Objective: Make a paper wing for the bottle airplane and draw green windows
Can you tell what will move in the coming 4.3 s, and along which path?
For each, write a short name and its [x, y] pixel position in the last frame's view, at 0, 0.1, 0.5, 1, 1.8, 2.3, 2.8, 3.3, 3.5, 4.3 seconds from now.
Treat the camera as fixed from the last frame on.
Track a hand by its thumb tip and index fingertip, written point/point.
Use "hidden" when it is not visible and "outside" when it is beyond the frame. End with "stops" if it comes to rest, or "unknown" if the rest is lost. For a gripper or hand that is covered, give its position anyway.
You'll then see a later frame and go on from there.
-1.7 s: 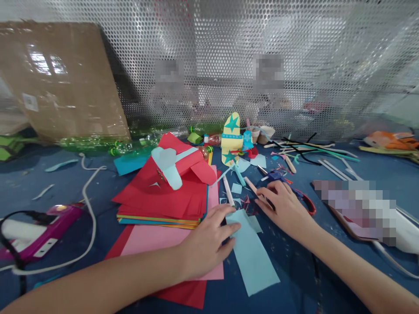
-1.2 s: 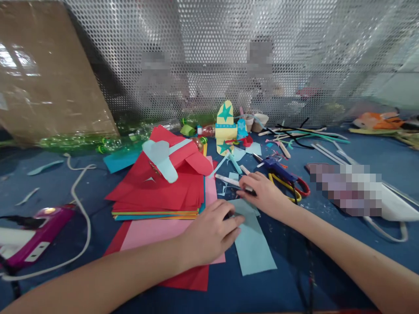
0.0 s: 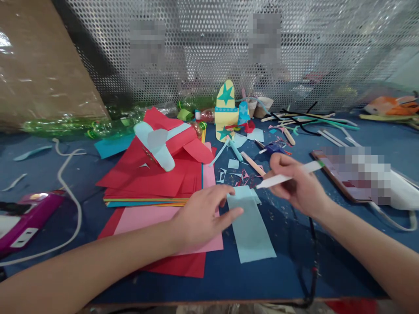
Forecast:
light blue paper rectangle: [250, 224] [251, 224] [248, 209] stops
white marker with green end: [289, 175] [292, 166] [273, 190] [272, 191] [272, 193] [269, 194] [266, 197] [267, 198] [268, 197] [272, 187]
left hand: [244, 210]/[236, 199] [252, 256]/[248, 233] [253, 263]/[251, 225] [253, 260]/[252, 226] [250, 257]/[252, 226] [252, 257]/[251, 226] [250, 257]/[251, 227] [249, 257]/[250, 228] [250, 259]/[250, 228] [249, 259]/[252, 225]
right hand: [268, 167]/[279, 176] [273, 160]/[278, 166] [249, 189]/[259, 187] [249, 184]/[265, 191] [252, 186]/[264, 192] [250, 187]/[260, 194] [245, 191]/[258, 196] [248, 194]/[260, 198] [250, 194]/[261, 198] [253, 183]/[266, 189]

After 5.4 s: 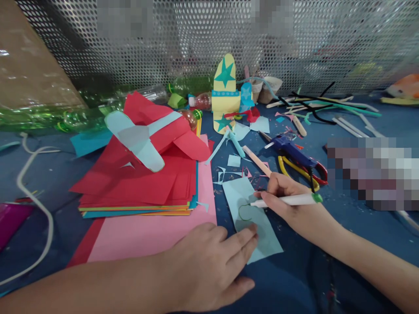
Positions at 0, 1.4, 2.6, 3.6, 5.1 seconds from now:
white marker with green end: [286, 201] [279, 187] [267, 193] [267, 186] [278, 186]
right hand: [259, 194]/[277, 201] [253, 185]/[264, 190] [242, 191]/[261, 197] [243, 180]/[252, 185] [253, 179]/[265, 185]

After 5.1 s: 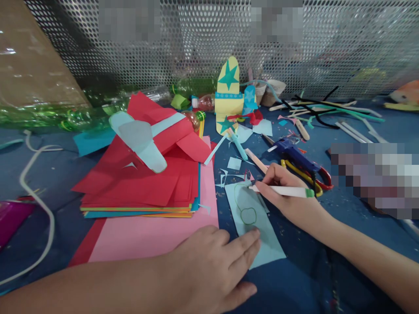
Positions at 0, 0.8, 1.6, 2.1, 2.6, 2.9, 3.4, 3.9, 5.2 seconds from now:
white marker with green end: [282, 190] [287, 195] [301, 221] [291, 230] [292, 233] [295, 238] [296, 247] [301, 247] [310, 224]
left hand: [257, 290]/[258, 244] [257, 289]/[259, 243] [255, 282]/[256, 256] [262, 296]/[246, 247] [265, 293]/[244, 249] stops
right hand: [257, 183]/[269, 189] [261, 194]/[276, 198] [279, 203]/[286, 226] [261, 219]/[275, 227] [263, 224]/[279, 233] [268, 234]/[285, 240] [270, 244]/[289, 252] [274, 244]/[296, 250] [280, 213]/[301, 225]

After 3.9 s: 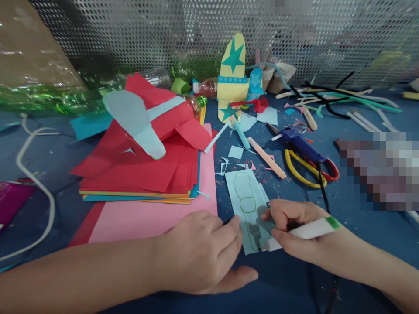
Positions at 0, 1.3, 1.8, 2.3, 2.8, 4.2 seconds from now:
white marker with green end: [300, 235] [311, 213] [314, 226] [312, 234] [303, 234] [295, 232]
right hand: [271, 231]/[294, 238] [280, 202]/[301, 214] [283, 221]/[307, 229] [280, 229]/[303, 240] [273, 228]/[295, 239] [267, 226]/[283, 236]

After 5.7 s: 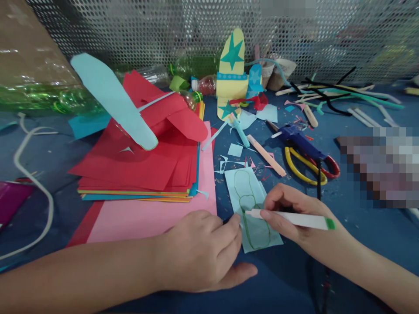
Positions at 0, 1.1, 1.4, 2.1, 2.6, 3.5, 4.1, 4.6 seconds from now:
light blue paper rectangle: [252, 208] [257, 208] [257, 208] [257, 208] [257, 208] [261, 216] [257, 215] [240, 133]
white marker with green end: [291, 218] [330, 191] [306, 219] [281, 218] [278, 218] [270, 150] [265, 152] [265, 152]
clear marker cap: hidden hidden [223, 197] [230, 212] [242, 220] [261, 137] [256, 135] [256, 135]
left hand: [257, 267]/[240, 234] [216, 217]/[236, 211] [217, 201]/[235, 195] [236, 211]/[239, 212] [239, 224]/[241, 221] [255, 197]/[261, 175] [236, 192]/[251, 191] [233, 134]/[228, 130]
right hand: [257, 210]/[269, 217] [317, 168]/[308, 185] [296, 205]/[295, 214] [270, 218]/[275, 221] [268, 214]/[277, 221] [276, 172]/[262, 158] [312, 152]/[315, 144] [302, 148]/[299, 139]

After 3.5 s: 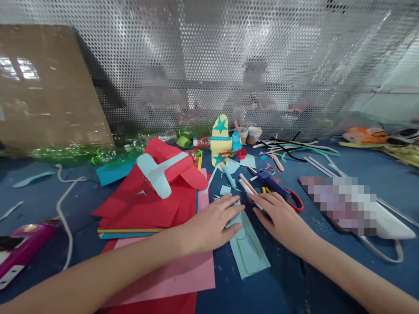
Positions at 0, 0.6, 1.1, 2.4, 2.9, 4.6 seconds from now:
light blue paper rectangle: [247, 242] [244, 241] [227, 180] [214, 173] [212, 174] [213, 179]
red and yellow handled scissors: [283, 195] [283, 195] [283, 195] [276, 189] [263, 215] [263, 226]
left hand: [241, 226]/[245, 210] [228, 223]/[238, 222] [222, 182]/[220, 178] [218, 179]/[217, 179] [216, 174]/[215, 177] [234, 186]/[230, 183]
right hand: [255, 207]/[245, 197] [279, 191]/[281, 185] [273, 188]/[270, 181] [279, 188]/[268, 193] [257, 221]/[254, 218] [277, 271]/[246, 227]

